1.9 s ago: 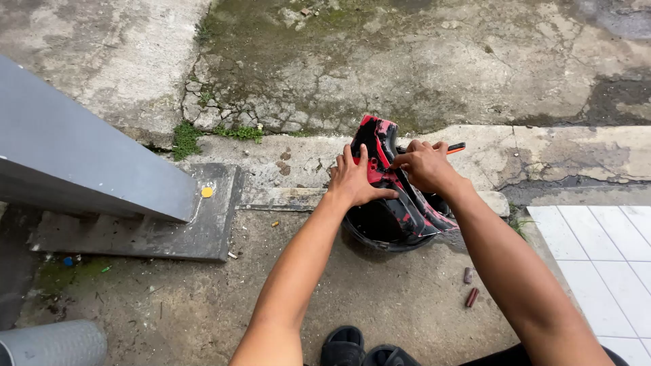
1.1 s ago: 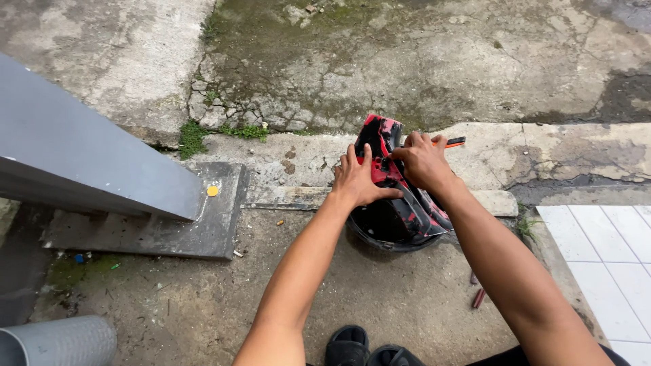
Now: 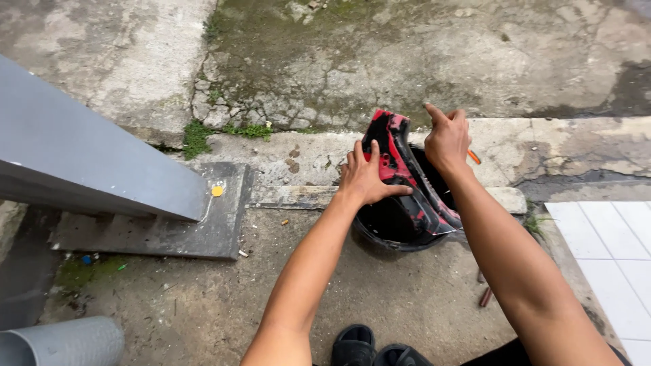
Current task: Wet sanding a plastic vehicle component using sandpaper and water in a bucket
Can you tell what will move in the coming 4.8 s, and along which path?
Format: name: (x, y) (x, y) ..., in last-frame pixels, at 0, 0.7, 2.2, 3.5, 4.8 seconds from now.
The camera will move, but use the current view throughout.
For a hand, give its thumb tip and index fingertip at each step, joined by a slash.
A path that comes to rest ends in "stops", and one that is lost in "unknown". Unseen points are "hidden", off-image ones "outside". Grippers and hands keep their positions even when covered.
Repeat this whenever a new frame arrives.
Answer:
red and black plastic vehicle panel: (404, 179) (397, 190) (408, 177) (428, 159) (427, 158)
orange utility knife: (466, 150) (456, 171) hidden (486, 158) (480, 175)
left hand: (415, 193)/(374, 142) (410, 183)/(365, 155) (418, 201)/(411, 146) (417, 190)/(440, 147) (435, 181)/(436, 122)
right hand: (437, 123)/(427, 108) (442, 176)/(449, 175) (449, 168)/(448, 154) (483, 161)/(489, 147) (465, 167)/(454, 152)

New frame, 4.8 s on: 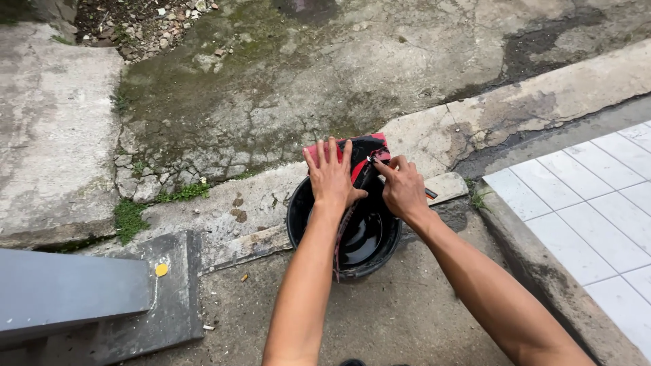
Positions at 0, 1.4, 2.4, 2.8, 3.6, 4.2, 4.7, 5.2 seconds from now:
red and black plastic vehicle panel: (351, 178) (351, 181) (355, 186) (344, 191) (312, 217) (341, 192) (343, 182) (340, 181)
orange utility knife: (405, 179) (401, 182) (425, 170) (426, 170) (408, 200) (423, 207) (427, 207) (477, 246)
left hand: (366, 197)/(348, 142) (364, 201)/(348, 146) (367, 210)/(346, 148) (360, 208)/(332, 143) (324, 201)/(276, 171) (364, 201)/(335, 155) (360, 213)/(349, 171) (370, 229)/(364, 199)
right hand: (389, 176)/(375, 165) (390, 180)/(378, 163) (419, 180)/(413, 164) (421, 180)/(417, 166) (397, 191)/(396, 176) (410, 193)/(411, 181) (414, 193)/(413, 180) (471, 234)/(471, 225)

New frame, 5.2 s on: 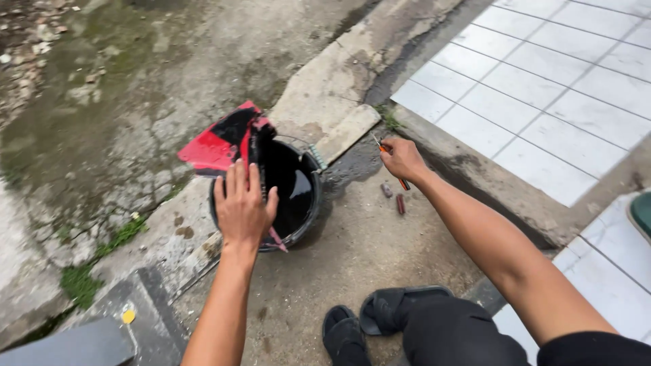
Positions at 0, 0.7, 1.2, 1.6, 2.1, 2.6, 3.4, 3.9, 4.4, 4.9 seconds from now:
red and black plastic vehicle panel: (236, 158) (240, 161) (239, 161) (238, 163) (233, 162) (233, 162) (233, 162) (230, 166) (221, 172) (224, 172)
orange utility knife: (391, 161) (411, 166) (413, 177) stops
reddish-brown folded sandpaper: (401, 204) (401, 204) (395, 189) (390, 175) (301, 160) (280, 183) (273, 191) hidden hidden hidden
left hand: (274, 190)/(254, 166) (314, 204)/(309, 195) (313, 202)/(309, 192) (308, 207)/(304, 197) (292, 170)/(282, 149) (277, 189)/(268, 179) (267, 193)/(262, 186) (262, 214)/(261, 204) (254, 222)/(253, 214) (256, 214)/(220, 193)
right hand: (382, 153)/(381, 144) (418, 176)/(414, 167) (396, 205)/(397, 197) (388, 183)/(388, 175) (301, 161)/(297, 140) (284, 184)/(283, 164) (276, 198)/(270, 189) (288, 189)/(287, 186) (298, 201)/(303, 203) (291, 197)/(293, 197)

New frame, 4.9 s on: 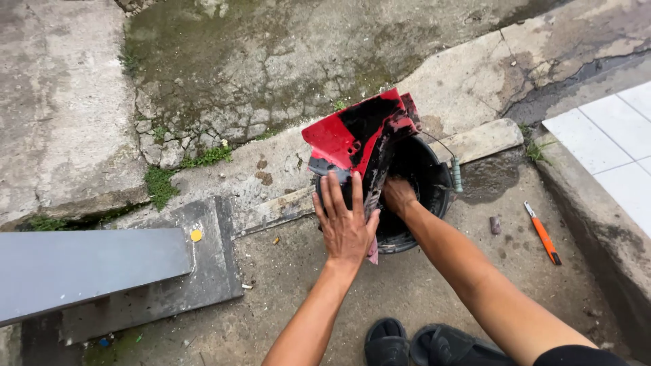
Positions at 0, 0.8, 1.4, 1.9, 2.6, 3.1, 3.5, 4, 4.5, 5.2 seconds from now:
red and black plastic vehicle panel: (361, 150) (373, 142) (371, 136) (380, 141) (388, 134) (383, 134) (386, 131) stops
left hand: (375, 208)/(357, 175) (376, 195)/(366, 149) (381, 190)/(362, 146) (381, 196)/(351, 154) (381, 185)/(356, 143) (382, 186)/(357, 139) (382, 188)/(359, 142) stops
right hand: (385, 190)/(388, 191) (431, 154)/(427, 148) (418, 125)/(402, 95) (408, 166)/(391, 140) (396, 185)/(376, 164) (408, 165)/(395, 125) (403, 193)/(383, 154) (392, 190)/(383, 152) (400, 190)/(384, 150) (415, 162)/(395, 125)

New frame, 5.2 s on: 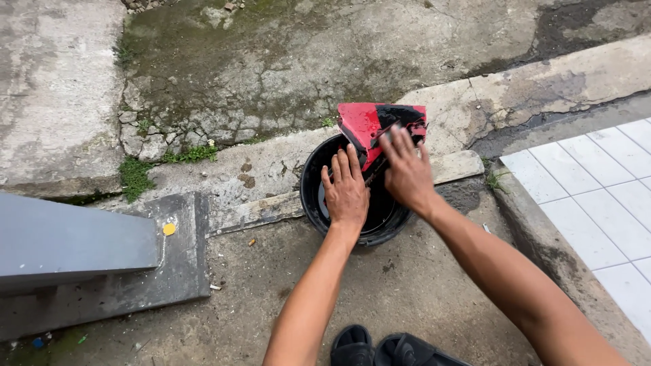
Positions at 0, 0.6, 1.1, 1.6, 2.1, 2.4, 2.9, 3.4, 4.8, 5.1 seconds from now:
right hand: (394, 171)/(380, 136) (395, 170)/(381, 137) (392, 179)/(376, 145) (387, 188)/(376, 150) (405, 157)/(398, 122) (403, 164)/(393, 129) (393, 179)/(375, 145) (388, 181)/(371, 146) (405, 172)/(386, 137) (413, 160)/(397, 120)

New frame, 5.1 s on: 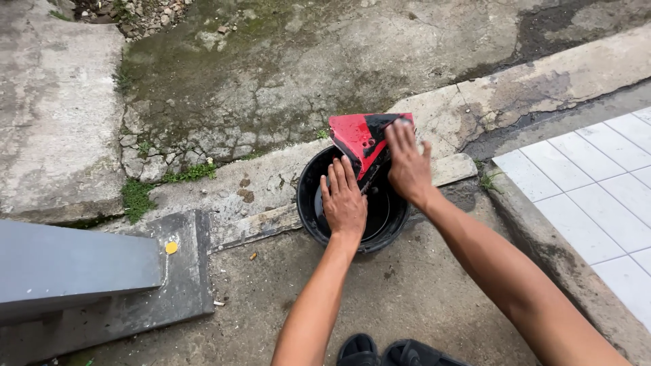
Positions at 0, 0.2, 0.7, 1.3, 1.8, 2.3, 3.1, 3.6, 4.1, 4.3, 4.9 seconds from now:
right hand: (405, 166)/(387, 128) (378, 190)/(362, 158) (389, 172)/(372, 141) (393, 178)/(373, 144) (415, 154)/(400, 117) (405, 168)/(382, 135) (404, 162)/(391, 125) (404, 157)/(388, 122) (398, 175)/(380, 137) (398, 168)/(389, 131) (403, 163)/(394, 125)

